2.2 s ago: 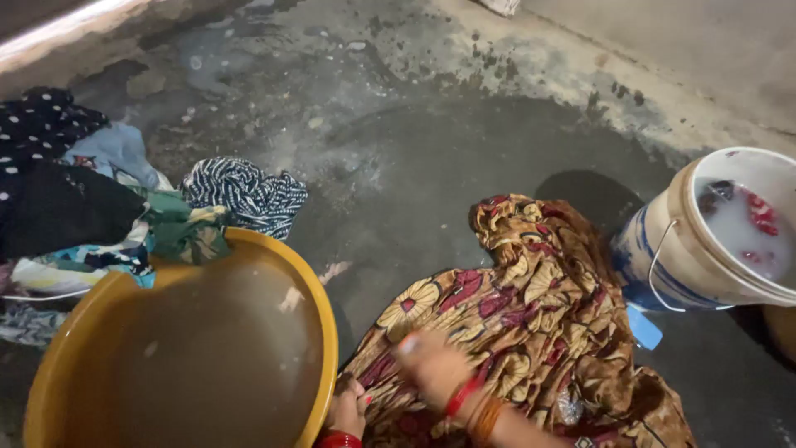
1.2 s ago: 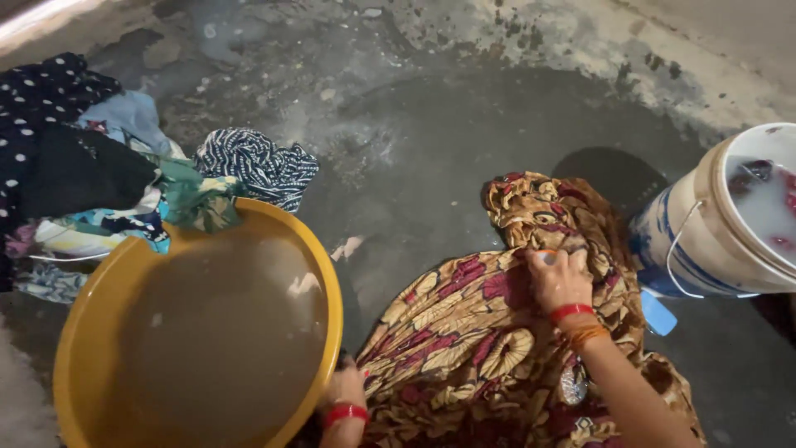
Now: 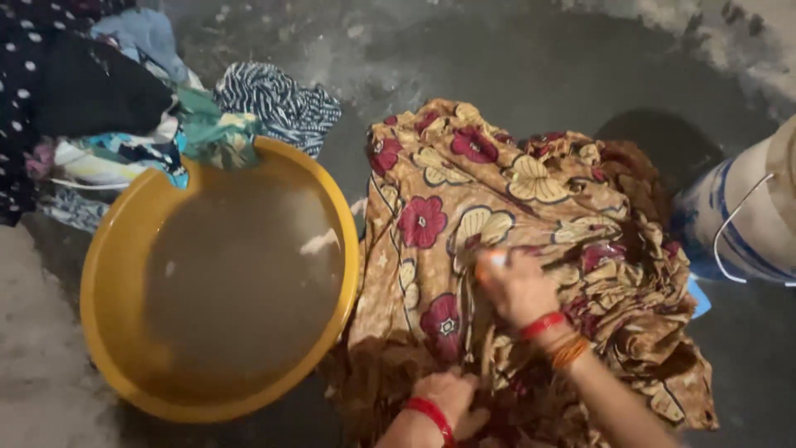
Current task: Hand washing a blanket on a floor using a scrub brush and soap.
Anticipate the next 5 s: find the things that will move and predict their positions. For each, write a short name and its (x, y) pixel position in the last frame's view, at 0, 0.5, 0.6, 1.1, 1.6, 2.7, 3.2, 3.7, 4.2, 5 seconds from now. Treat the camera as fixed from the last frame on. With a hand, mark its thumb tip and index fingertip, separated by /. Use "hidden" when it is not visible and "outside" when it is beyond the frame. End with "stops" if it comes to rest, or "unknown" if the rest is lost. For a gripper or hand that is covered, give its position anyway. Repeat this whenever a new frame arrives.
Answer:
brown floral blanket: (516, 286) (503, 282) (503, 282) (502, 281) (511, 283) (529, 279) (532, 274) (520, 287) (526, 283) (513, 292)
orange and white scrub brush: (493, 264) (501, 293) (499, 290) (525, 256) (431, 287) (507, 245) (514, 263) (562, 215) (486, 244) (593, 228)
left hand: (483, 415)/(468, 389) (262, 280)/(264, 282) (269, 265)/(277, 273) (418, 333)/(414, 303) (399, 347)/(395, 342) (409, 300)/(406, 279) (394, 247)/(378, 243) (418, 335)/(416, 299) (374, 335)/(362, 324) (373, 329)/(364, 297)
right hand: (498, 274)/(495, 253) (493, 308)/(494, 277) (492, 301)/(491, 274) (520, 273)/(520, 250) (434, 306)/(433, 291) (496, 254)/(498, 243) (504, 278)/(508, 248) (549, 231)/(549, 215) (481, 265)/(470, 250) (582, 239)/(583, 226)

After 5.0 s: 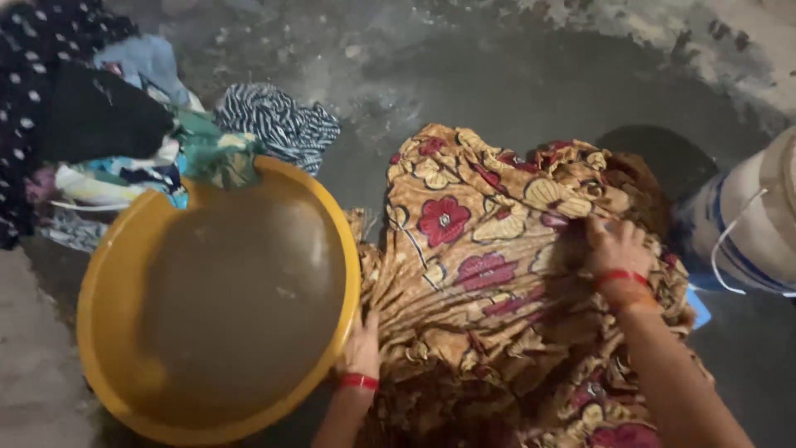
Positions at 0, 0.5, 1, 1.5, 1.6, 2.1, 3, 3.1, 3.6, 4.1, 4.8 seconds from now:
brown floral blanket: (522, 299) (527, 297) (547, 288) (534, 290) (537, 293) (533, 296) (551, 293) (529, 301) stops
orange and white scrub brush: (602, 230) (559, 237) (499, 262) (403, 312) (459, 263) (390, 307) (575, 195) (530, 213) (604, 233) (518, 246) (598, 237)
left hand: (382, 341)/(371, 309) (402, 333)/(389, 324) (399, 339)/(384, 333) (389, 326)/(371, 321) (385, 322)/(362, 322) (391, 332)/(378, 312) (399, 333)/(383, 322) (373, 311)/(372, 322) (374, 312)/(362, 309) (360, 316)/(346, 306) (364, 314)/(349, 318)
right hand: (591, 242)/(592, 229) (554, 255)/(545, 238) (508, 287)/(486, 264) (422, 329)/(414, 316) (457, 285)/(443, 265) (406, 304)/(415, 286) (551, 217)/(546, 192) (541, 237)/(537, 215) (591, 251)/(577, 226) (517, 265)/(500, 244) (589, 255)/(579, 228)

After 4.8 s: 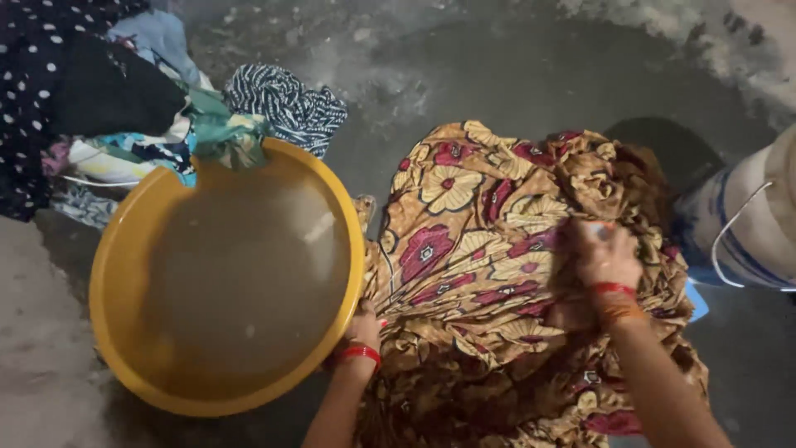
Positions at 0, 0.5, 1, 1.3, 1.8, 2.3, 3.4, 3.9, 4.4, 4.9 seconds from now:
orange and white scrub brush: (597, 233) (497, 220) (437, 276) (596, 234) (578, 213) (547, 234) (455, 255) (443, 295) (515, 257) (574, 240)
left hand: (365, 299)/(350, 303) (375, 302)/(362, 308) (356, 305)/(351, 323) (398, 295)/(371, 274) (448, 283)/(436, 253) (425, 335)/(399, 285) (386, 308)/(380, 298) (366, 318)/(352, 307) (460, 286)/(464, 272) (433, 243)/(433, 234)
right hand: (587, 250)/(579, 224) (502, 237)/(504, 214) (453, 297)/(435, 287) (585, 252)/(577, 229) (568, 222)/(565, 210) (548, 256)/(531, 232) (458, 277)/(452, 265) (471, 306)/(446, 291) (507, 270)/(526, 265) (569, 242)/(582, 241)

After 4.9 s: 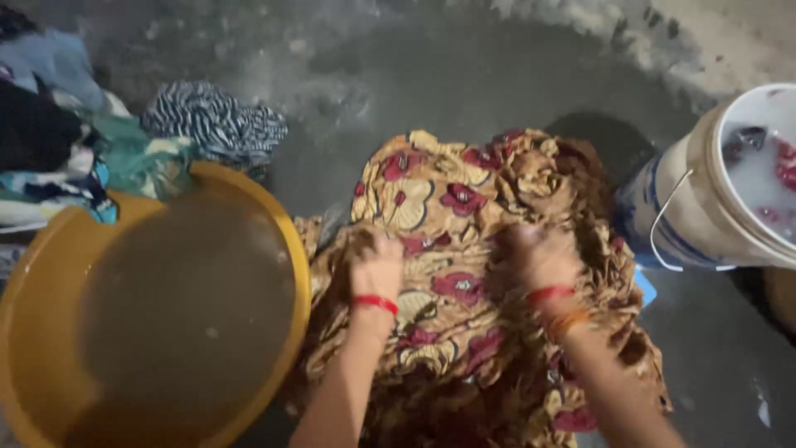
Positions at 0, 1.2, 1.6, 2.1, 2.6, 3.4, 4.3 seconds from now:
brown floral blanket: (479, 299) (481, 304) (486, 297) (489, 292) (492, 285) (487, 298) (488, 289)
orange and white scrub brush: (527, 236) (501, 252) (568, 231) (517, 244) (425, 242) (581, 231) (498, 285)
left hand: (387, 254)/(386, 244) (391, 313)/(393, 290) (341, 308)/(342, 302) (342, 302)/(344, 292) (361, 307)/(357, 301) (345, 315)/(348, 306) (356, 238)/(345, 240)
right hand: (522, 239)/(535, 237) (505, 268)/(489, 252) (565, 248)/(550, 223) (503, 264)/(500, 248) (433, 261)/(413, 248) (562, 240)/(563, 224) (489, 303)/(488, 277)

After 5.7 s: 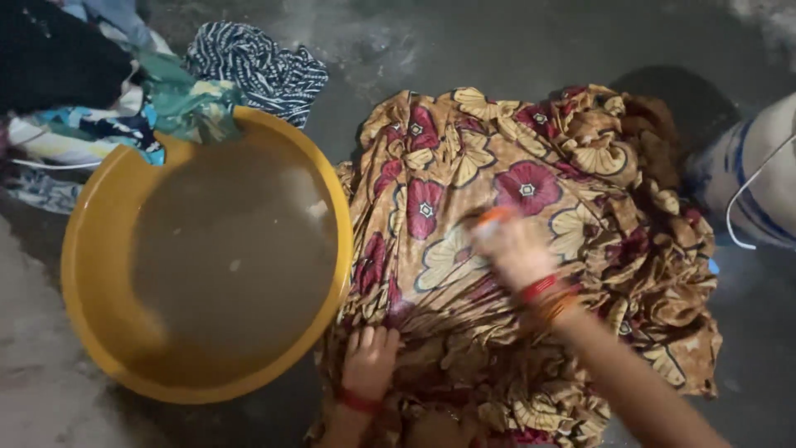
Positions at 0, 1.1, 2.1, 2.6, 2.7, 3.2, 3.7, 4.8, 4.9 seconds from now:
orange and white scrub brush: (490, 224) (578, 231) stops
blue soap bar: (713, 266) hidden hidden hidden hidden (427, 278) hidden hidden (430, 333)
left hand: (402, 346)/(391, 345) (428, 346)/(437, 296) (420, 345)/(415, 336) (408, 362)/(412, 347) (418, 361)/(414, 346) (420, 365)/(415, 348) (424, 363)/(417, 352) (416, 317)/(415, 318) (392, 304)/(416, 317)
right hand: (507, 249)/(484, 232) (724, 285)/(729, 279) (451, 285)/(436, 251) (429, 292)/(424, 269) (471, 226)/(471, 205) (404, 319)/(396, 288) (458, 322)/(445, 301) (426, 348)/(419, 317) (431, 332)/(426, 297)

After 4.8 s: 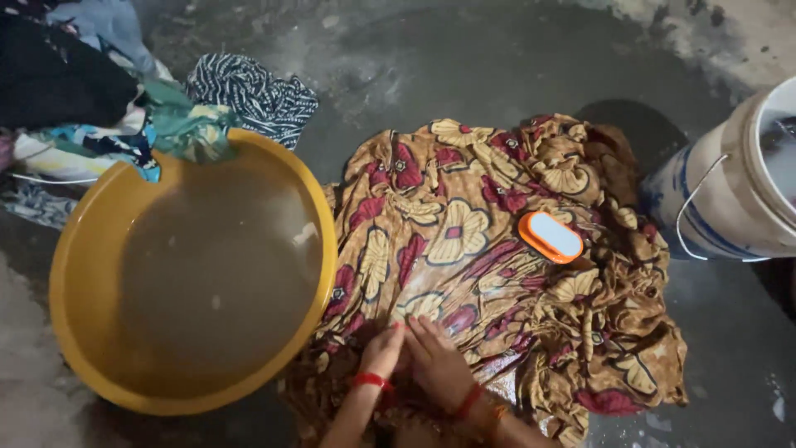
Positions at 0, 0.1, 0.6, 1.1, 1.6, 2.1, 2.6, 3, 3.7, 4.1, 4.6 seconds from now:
orange and white scrub brush: (551, 236) (551, 236) (551, 236) (493, 270) (476, 259) (568, 234) (582, 236) (440, 262) (463, 231) (449, 251) (491, 209)
blue soap bar: hidden (421, 336) (416, 363) (291, 416) stops
left hand: (407, 328)/(405, 330) (383, 316)/(406, 330) (410, 358)/(402, 348) (419, 342)/(422, 328) (408, 336)/(406, 318) (385, 334)/(386, 323) (385, 326)/(373, 304) (385, 321)/(380, 308) (445, 406)/(442, 400) (388, 352)/(387, 345) (383, 307)/(390, 301)
right hand: (416, 357)/(410, 326) (421, 340)/(417, 306) (470, 301)/(468, 284) (504, 295)/(499, 265) (474, 265)/(463, 246) (568, 255)/(559, 229) (581, 253)/(561, 228) (447, 287)/(427, 271) (471, 254)/(454, 237) (445, 268)/(447, 259) (500, 231)/(485, 204)

